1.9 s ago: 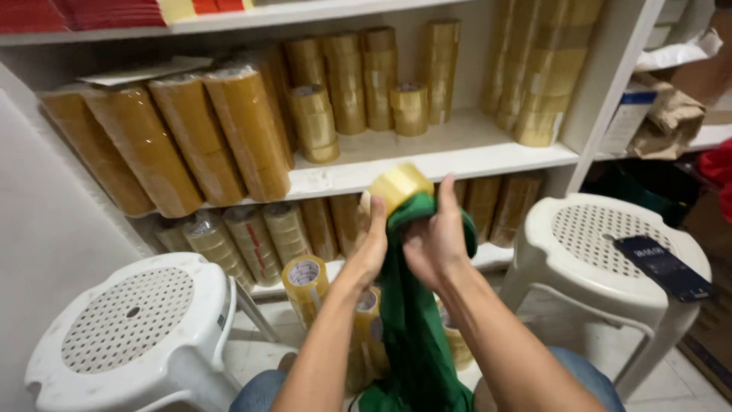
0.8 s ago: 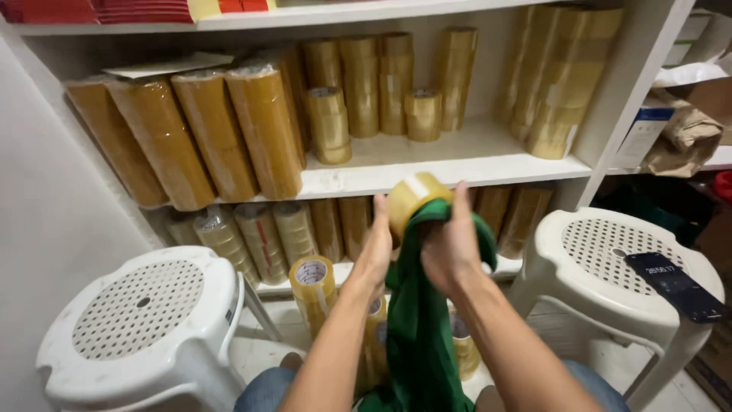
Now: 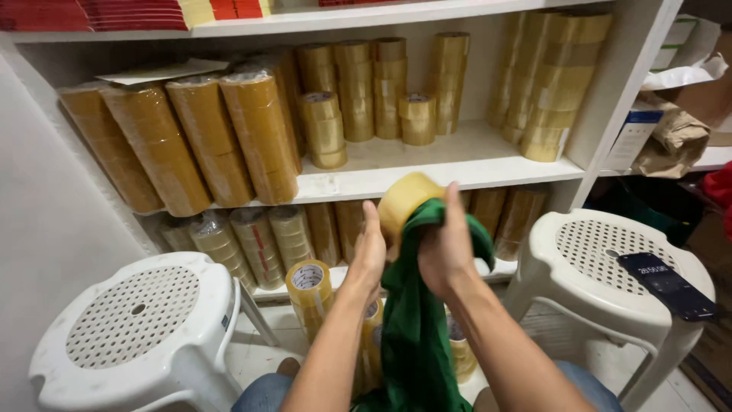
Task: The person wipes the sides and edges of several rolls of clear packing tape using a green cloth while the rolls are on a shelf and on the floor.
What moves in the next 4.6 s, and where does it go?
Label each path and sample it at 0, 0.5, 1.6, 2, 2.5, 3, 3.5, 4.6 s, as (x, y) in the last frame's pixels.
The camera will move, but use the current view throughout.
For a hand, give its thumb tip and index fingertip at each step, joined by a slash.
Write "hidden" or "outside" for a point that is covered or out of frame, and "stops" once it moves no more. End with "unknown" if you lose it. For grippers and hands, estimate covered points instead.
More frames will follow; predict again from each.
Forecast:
clear packing tape roll: (411, 201) (406, 201) (420, 189) (415, 188) (419, 192) (411, 202) (374, 204) (372, 198)
green cloth: (417, 306) (417, 304) (414, 301) (411, 300) (415, 305) (419, 313) (412, 293) (410, 285)
left hand: (370, 203)/(373, 223) (372, 206)/(357, 210) (374, 207)/(374, 215) (369, 210)/(371, 224) (374, 197)/(375, 206) (376, 205)/(370, 216) (391, 216)/(359, 213) (399, 239)/(371, 210)
right hand: (455, 180)/(398, 186) (447, 184)/(390, 188) (479, 174)/(425, 173) (474, 174)/(417, 175) (466, 176)/(421, 174) (414, 188)/(408, 205) (393, 203)/(410, 238) (411, 200)/(422, 206)

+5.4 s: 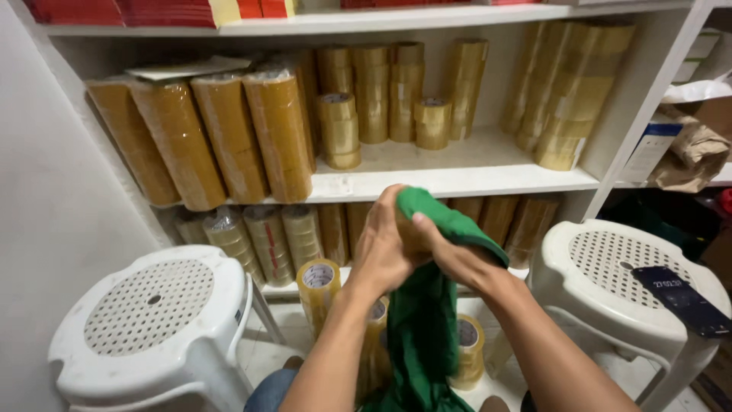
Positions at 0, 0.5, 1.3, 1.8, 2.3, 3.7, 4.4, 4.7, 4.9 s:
clear packing tape roll: (407, 225) (404, 212) (400, 202) (405, 203) (375, 210) (420, 231) (378, 212) (362, 204) (377, 204)
green cloth: (426, 294) (434, 304) (420, 291) (425, 294) (411, 289) (436, 298) (411, 292) (400, 302) (410, 290)
left hand: (436, 266)/(404, 193) (409, 256)/(392, 186) (387, 251)/(399, 191) (410, 254)/(404, 198) (379, 231)/(360, 200) (446, 234)/(415, 203) (391, 212)/(399, 220) (381, 186)/(374, 205) (382, 203)/(386, 220)
right hand: (410, 211)/(428, 221) (419, 223)/(428, 234) (413, 214)/(418, 223) (414, 215)/(423, 224) (413, 214)/(427, 247) (440, 192)/(434, 226) (390, 213)/(409, 246) (385, 245)/(410, 270) (384, 223)/(406, 254)

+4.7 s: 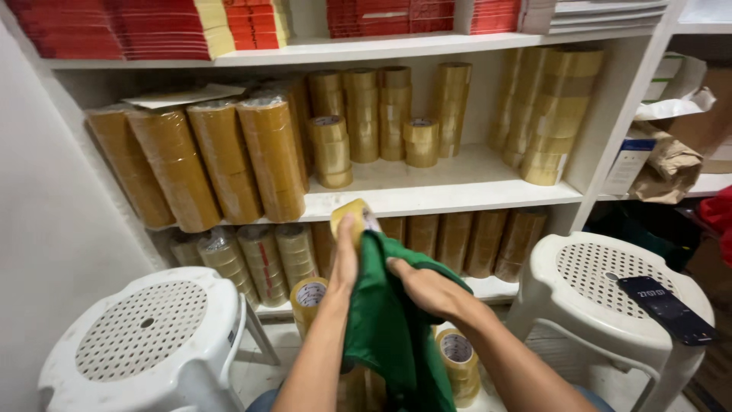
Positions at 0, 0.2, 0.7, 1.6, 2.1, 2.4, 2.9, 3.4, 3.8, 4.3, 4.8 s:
clear packing tape roll: (355, 223) (370, 223) (356, 226) (370, 223) (381, 238) (386, 236) (414, 208) (413, 206) (420, 204) (427, 207) (419, 202)
green cloth: (393, 318) (403, 307) (398, 315) (400, 315) (394, 326) (402, 321) (409, 305) stops
left hand: (373, 206)/(367, 223) (374, 222)/(379, 238) (370, 217)/(370, 241) (370, 218)/(372, 249) (396, 213)/(387, 235) (389, 227)/(389, 239) (374, 245)/(362, 252) (382, 235)/(370, 242) (394, 208)/(392, 211) (384, 219)/(376, 241) (381, 226)/(388, 251)
right hand: (378, 263)/(403, 287) (376, 242)/(399, 271) (382, 260)/(406, 282) (382, 261)/(403, 282) (370, 278)/(396, 293) (370, 276)/(379, 286) (421, 234)/(415, 229) (422, 235)/(423, 235) (429, 233)/(426, 230) (433, 233)/(430, 225) (422, 233)/(419, 229)

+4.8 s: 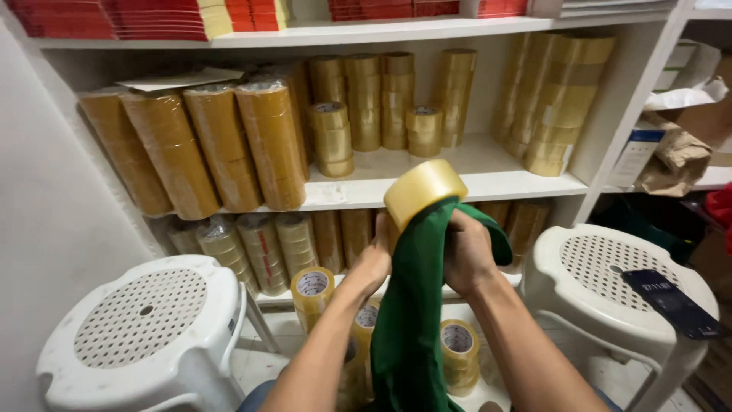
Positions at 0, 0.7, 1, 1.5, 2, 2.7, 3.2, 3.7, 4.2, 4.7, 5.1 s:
clear packing tape roll: (424, 192) (420, 215) (412, 207) (418, 208) (409, 199) (433, 206) (418, 216) (415, 224) (418, 224) (419, 212) (416, 213)
green cloth: (413, 300) (423, 316) (413, 310) (414, 306) (413, 296) (421, 307) (417, 308) (425, 315) stops
left hand: (385, 217)/(391, 242) (387, 212)/(388, 226) (385, 180)/(406, 218) (374, 206)/(398, 237) (370, 204)/(406, 210) (366, 200)/(391, 205) (375, 190)/(386, 199) (375, 203)/(419, 208) (386, 210)/(384, 216) (383, 207)/(383, 216) (379, 208)/(378, 208)
right hand: (427, 224)/(424, 220) (397, 244)/(400, 262) (401, 238)/(405, 250) (406, 240)/(412, 252) (407, 241)/(407, 242) (426, 220)/(420, 198) (406, 227)/(410, 243) (391, 242)/(390, 240) (391, 242)/(391, 248) (392, 238)/(380, 226) (398, 256)/(383, 236)

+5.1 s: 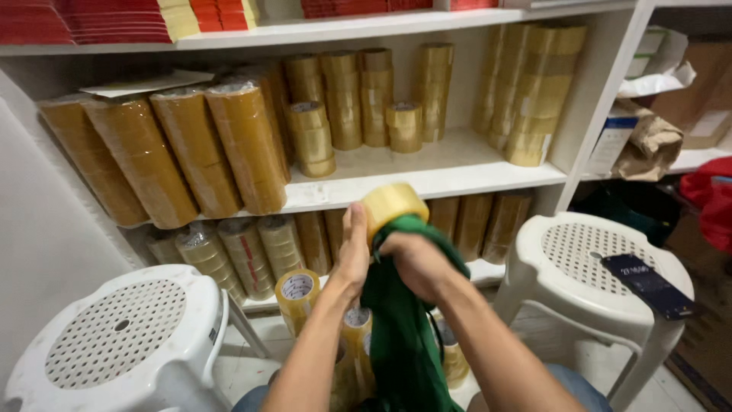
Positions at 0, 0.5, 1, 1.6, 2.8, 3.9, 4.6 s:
clear packing tape roll: (393, 211) (398, 208) (401, 208) (410, 210) (376, 218) (353, 212) (354, 213)
left hand: (356, 208)/(356, 207) (362, 212)/(363, 221) (355, 216)/(347, 220) (351, 217)/(373, 231) (367, 187)/(366, 206) (329, 207)/(348, 216) (345, 194)/(358, 223)
right hand: (377, 256)/(361, 236) (375, 235)/(386, 218) (392, 237)/(401, 222) (400, 240)/(381, 218) (383, 239)/(374, 225) (368, 244)/(374, 252) (349, 247)/(381, 241)

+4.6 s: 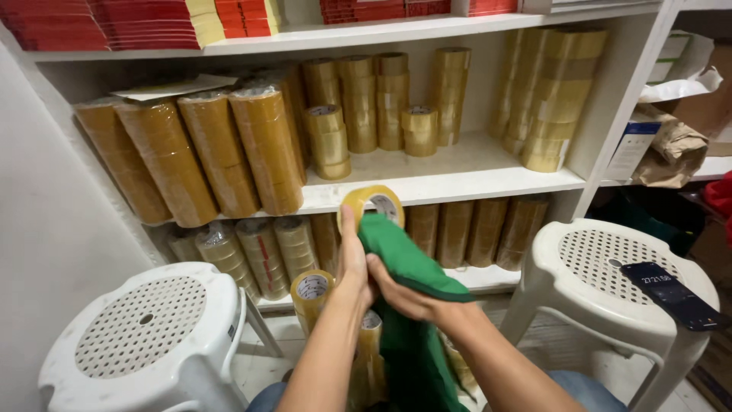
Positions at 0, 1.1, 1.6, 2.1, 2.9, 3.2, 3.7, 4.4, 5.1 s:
clear packing tape roll: (372, 214) (374, 212) (378, 215) (384, 213) (381, 215) (382, 218) (401, 212) (390, 216) (407, 224)
green cloth: (412, 301) (409, 298) (415, 298) (421, 298) (443, 292) (432, 300) (436, 296) (428, 302) (424, 297)
left hand: (363, 195)/(375, 225) (364, 196)/(368, 220) (376, 195)/(381, 225) (378, 209)/(362, 237) (413, 239)/(353, 211) (409, 252)/(364, 205) (402, 250)/(392, 193) (375, 254)/(380, 199) (398, 265)/(409, 204)
right hand: (366, 247)/(396, 242) (371, 235)/(394, 221) (377, 232)/(399, 228) (384, 235)/(409, 231) (401, 219)/(428, 233) (412, 219)/(431, 237) (411, 222)/(432, 241) (385, 227)/(413, 246) (411, 217)/(427, 234)

